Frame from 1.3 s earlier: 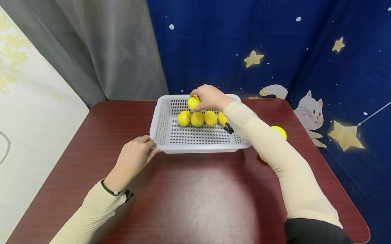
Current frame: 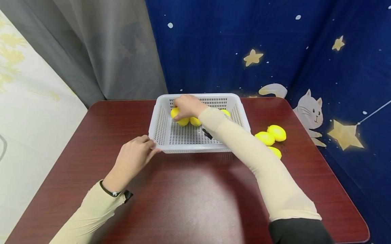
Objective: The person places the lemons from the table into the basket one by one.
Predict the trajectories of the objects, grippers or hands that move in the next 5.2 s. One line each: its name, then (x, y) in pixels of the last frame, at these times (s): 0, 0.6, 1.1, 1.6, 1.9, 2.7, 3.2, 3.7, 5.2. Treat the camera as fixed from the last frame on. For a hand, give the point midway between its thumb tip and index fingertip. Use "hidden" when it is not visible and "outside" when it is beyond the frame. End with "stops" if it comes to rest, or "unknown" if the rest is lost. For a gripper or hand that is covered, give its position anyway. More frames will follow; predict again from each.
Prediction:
yellow lemon: (176, 114) (171, 118) (170, 122) (172, 126) stops
right hand: (172, 116) (166, 120) (164, 124) (165, 127) (165, 128) (165, 129) (166, 121) (171, 115) (204, 108)

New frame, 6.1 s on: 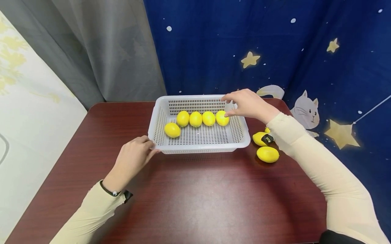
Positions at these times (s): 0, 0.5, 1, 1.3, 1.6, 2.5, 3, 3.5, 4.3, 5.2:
right hand: (220, 108) (226, 110) (237, 111) (242, 112) (248, 114) (258, 118) (263, 121) (266, 124) (269, 126) (270, 130)

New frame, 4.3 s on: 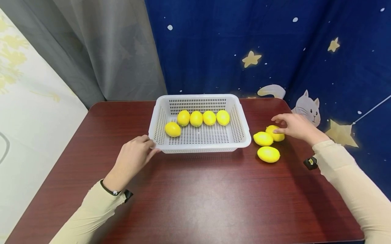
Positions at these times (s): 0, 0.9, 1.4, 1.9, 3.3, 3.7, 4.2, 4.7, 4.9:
yellow lemon: (275, 133) (275, 133) (275, 133) (275, 132) (276, 130) (280, 124) (277, 122) (277, 113) (275, 113)
right hand: (271, 126) (271, 130) (270, 132) (270, 133) (271, 131) (275, 125) (273, 123) (272, 114) (271, 113)

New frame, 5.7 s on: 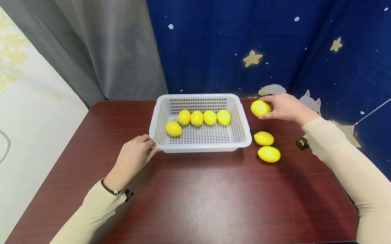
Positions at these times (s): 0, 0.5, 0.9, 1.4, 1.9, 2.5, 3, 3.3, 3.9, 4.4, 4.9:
yellow lemon: (261, 108) (253, 108) (243, 107) (235, 106) (227, 107) (220, 106) (214, 106) (210, 107) (201, 108) (196, 110) (193, 114)
right hand: (257, 108) (248, 108) (239, 108) (231, 108) (222, 108) (216, 108) (210, 108) (205, 108) (196, 109) (191, 111) (187, 116)

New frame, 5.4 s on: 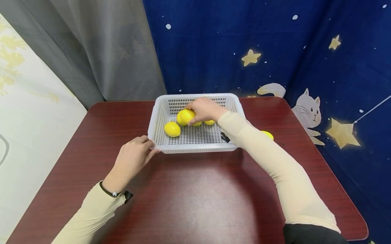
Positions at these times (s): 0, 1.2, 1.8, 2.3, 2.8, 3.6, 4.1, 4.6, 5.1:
yellow lemon: (188, 117) (185, 121) (185, 124) (185, 124) (186, 126) stops
right hand: (183, 118) (182, 123) (181, 126) (180, 126) (181, 127) (182, 121) (183, 110) (190, 109) (206, 110)

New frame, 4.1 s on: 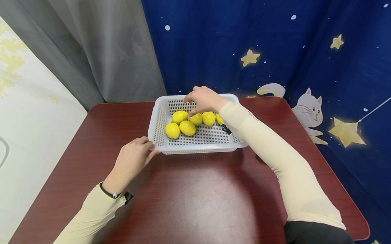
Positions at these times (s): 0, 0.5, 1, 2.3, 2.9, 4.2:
right hand: (182, 110) (190, 109) (206, 110) (237, 114) (250, 118) (261, 133)

